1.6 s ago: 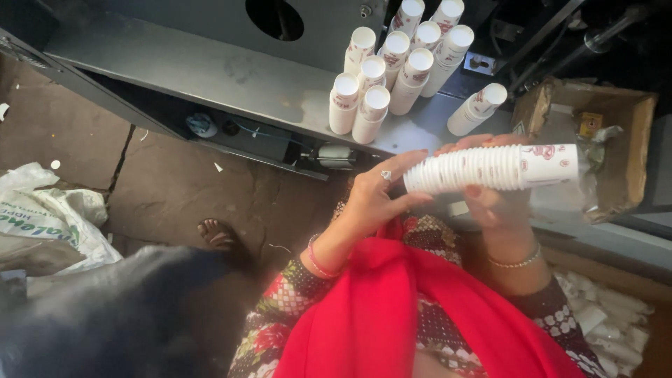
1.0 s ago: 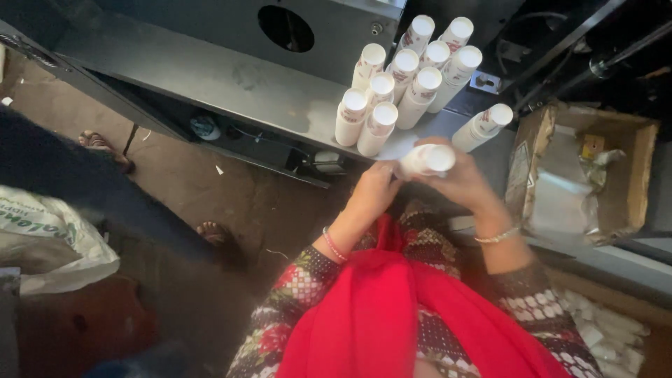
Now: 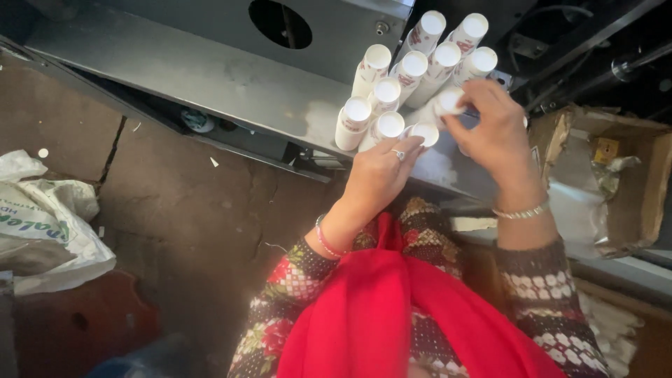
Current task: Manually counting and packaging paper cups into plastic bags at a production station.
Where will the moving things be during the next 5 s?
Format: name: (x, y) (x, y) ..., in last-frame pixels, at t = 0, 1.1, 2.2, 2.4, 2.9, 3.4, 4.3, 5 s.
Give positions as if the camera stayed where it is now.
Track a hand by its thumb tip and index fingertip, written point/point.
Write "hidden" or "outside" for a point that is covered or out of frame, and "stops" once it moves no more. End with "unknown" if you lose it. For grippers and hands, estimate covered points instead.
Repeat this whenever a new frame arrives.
stack of white paper cups: (438, 109) (481, 150) (481, 150) (481, 150) (481, 150) (444, 169) (486, 275) hidden
clear plastic bag: hidden hidden (495, 229) (473, 211) (462, 209) (456, 147) (437, 262) hidden
left hand: (418, 150)/(419, 139) (413, 173)/(417, 166) (455, 185)/(461, 188) (441, 179)/(450, 171) (460, 208)/(456, 204) (409, 160)/(409, 158) (467, 237)/(465, 222) (438, 191)/(437, 190)
right hand: (444, 117)/(460, 99) (555, 165)/(555, 162) (474, 203)/(479, 187) (474, 192)/(471, 190) (452, 175)/(452, 177) (445, 165)/(446, 141) (469, 251)/(484, 241) (562, 151)/(559, 134)

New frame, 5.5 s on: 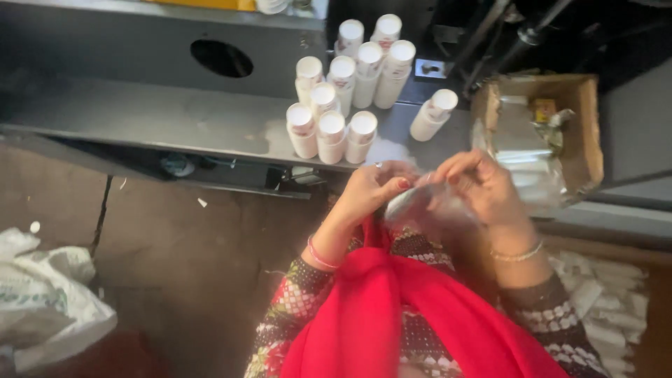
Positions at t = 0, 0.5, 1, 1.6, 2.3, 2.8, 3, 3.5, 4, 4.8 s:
stack of white paper cups: (394, 73) (394, 73) (394, 73) (394, 73) (394, 73) (394, 73) (394, 73) (423, 134) (419, 159) (419, 159)
clear plastic bag: (430, 205) (355, 214) (318, 246) (341, 240) (373, 240) (389, 245) (392, 245) (402, 241) (422, 238) (444, 218)
left hand: (406, 180)/(405, 169) (340, 190)/(342, 201) (295, 234)/(301, 225) (321, 222)/(322, 217) (345, 207)/(347, 197) (360, 216)/(364, 212) (364, 217)/(369, 214) (373, 212)/(376, 211) (397, 222)/(409, 206) (423, 215)/(422, 214)
right hand: (454, 174)/(455, 174) (375, 204)/(374, 200) (347, 232)/(353, 237) (355, 229)/(361, 232) (391, 229)/(392, 230) (429, 195)/(428, 202) (447, 108)/(450, 106) (430, 126)/(445, 111) (416, 224)/(413, 203) (434, 183)/(433, 187)

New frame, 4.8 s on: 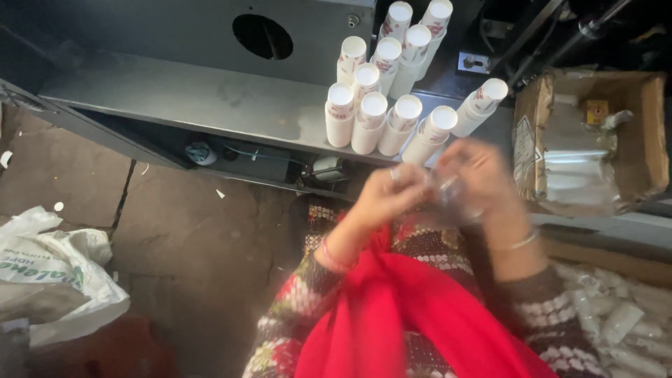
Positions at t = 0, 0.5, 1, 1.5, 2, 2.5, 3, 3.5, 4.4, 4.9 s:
stack of white paper cups: (400, 125) (400, 125) (400, 125) (400, 125) (400, 125) (400, 125) (400, 125) (400, 125) (405, 117) (417, 190)
stack of white paper cups: (430, 135) (436, 137) (419, 190) (427, 250) hidden hidden hidden hidden hidden hidden
clear plastic bag: (449, 197) (457, 124) (417, 204) (425, 258) hidden hidden hidden hidden hidden hidden
clear plastic bag: hidden hidden hidden hidden hidden hidden (476, 220) (443, 217) (438, 139) (427, 203)
left hand: (428, 192)/(426, 191) (420, 141)/(423, 142) (410, 162)/(409, 158) (436, 219)/(437, 199) (412, 186)/(416, 187) (419, 189)/(422, 188) (448, 194)/(452, 186) (422, 198)/(433, 182) (395, 123)/(399, 123) (387, 164)/(389, 162)
right hand: (442, 161)/(441, 165) (452, 129)/(452, 104) (435, 139)/(435, 137) (454, 181)/(461, 175) (578, 155)/(587, 165) (584, 121)/(587, 115) (517, 212)/(509, 212) (440, 200)/(440, 197) (421, 89)/(422, 88) (410, 145)/(409, 141)

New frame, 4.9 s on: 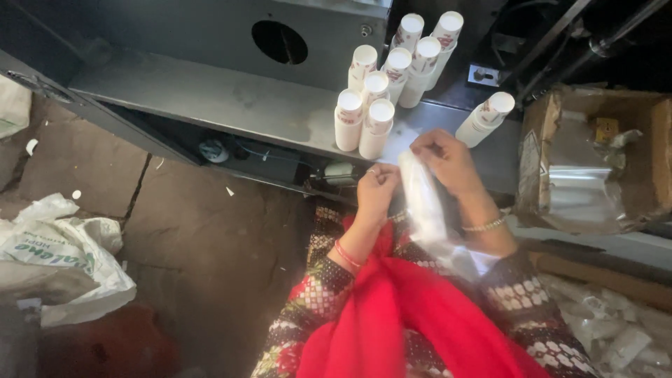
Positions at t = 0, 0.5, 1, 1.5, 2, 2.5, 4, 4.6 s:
stack of white paper cups: (422, 200) (434, 255) (595, 288) hidden hidden hidden hidden hidden
stack of white paper cups: (420, 71) (420, 71) (420, 71) (420, 71) (420, 71) (417, 81) (399, 144) (399, 144)
clear plastic bag: (430, 213) (438, 247) (592, 281) hidden hidden hidden hidden hidden
clear plastic bag: hidden hidden hidden hidden (517, 197) (419, 216) (419, 243) (422, 220)
left hand: (393, 172)/(395, 171) (439, 231)/(441, 203) (426, 209)/(427, 204) (415, 202)/(412, 202) (445, 176)/(445, 172) (406, 190)/(398, 199) (400, 200)/(404, 197) (421, 218)/(413, 217)
right hand: (416, 154)/(416, 151) (475, 171)/(480, 168) (558, 238)/(567, 231) (561, 154)/(559, 144) (523, 182)/(521, 187) (424, 69)/(434, 60) (415, 227)/(413, 217) (412, 182)/(416, 184)

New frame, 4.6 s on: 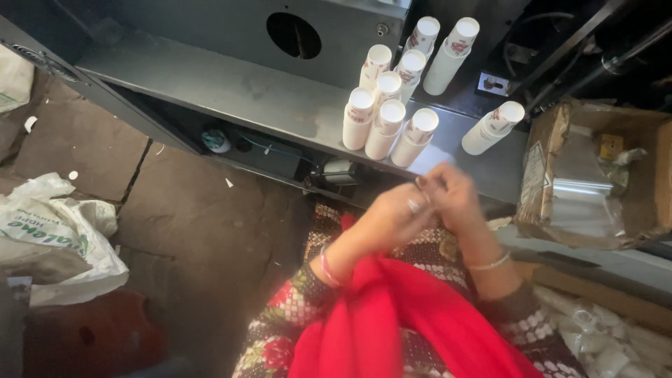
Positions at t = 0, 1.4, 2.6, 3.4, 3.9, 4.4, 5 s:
stack of white paper cups: (415, 138) (438, 263) hidden hidden hidden hidden hidden
stack of white paper cups: hidden hidden outside (560, 47) (438, 147) (476, 115) (457, 106)
clear plastic bag: (433, 215) (438, 272) hidden hidden hidden hidden hidden
left hand: (432, 213)/(423, 212) (459, 240)/(457, 221) (417, 151)/(419, 156) (405, 127)/(407, 133) (356, 83)/(400, 71) (435, 164)/(421, 140) (414, 142)/(410, 147)
right hand: (424, 176)/(428, 178) (468, 237)/(474, 225) outside unknown

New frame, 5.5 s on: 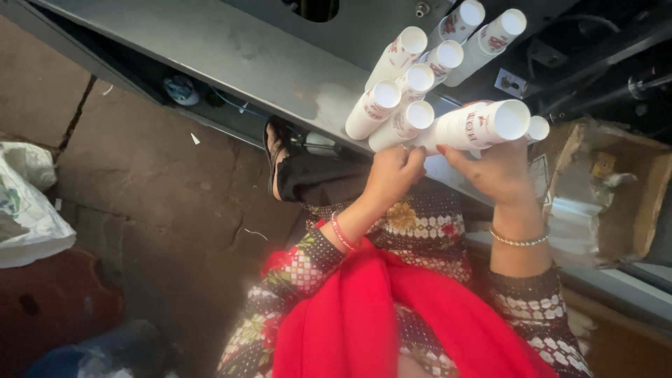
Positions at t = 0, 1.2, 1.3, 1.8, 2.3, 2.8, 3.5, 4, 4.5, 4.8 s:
stack of white paper cups: (465, 128) (443, 125) (442, 125) (432, 130) (423, 129) (423, 129) (423, 129) (423, 129) (423, 129) (414, 147)
short stack of white paper cups: hidden hidden hidden (567, 103) (508, 119) stops
clear plastic bag: hidden hidden hidden hidden hidden (584, 151) (475, 210) (470, 222) (477, 177) (500, 113)
left hand: (424, 150)/(420, 170) (412, 147)/(404, 160) (414, 148)/(405, 159) (417, 155)/(404, 173) (399, 168)/(386, 182) (416, 169)/(408, 182) (430, 174)/(430, 176) (438, 190)/(438, 204) (435, 174)/(436, 178) (393, 139)/(393, 141)
right hand: (440, 149)/(460, 115) (427, 150)/(441, 116) (426, 150)/(441, 114) (503, 126)/(528, 102) (574, 143)/(581, 135) (600, 154)/(595, 147) (491, 196)/(471, 194) (477, 197)/(459, 203) (460, 151)/(461, 146) (427, 129)/(426, 116)

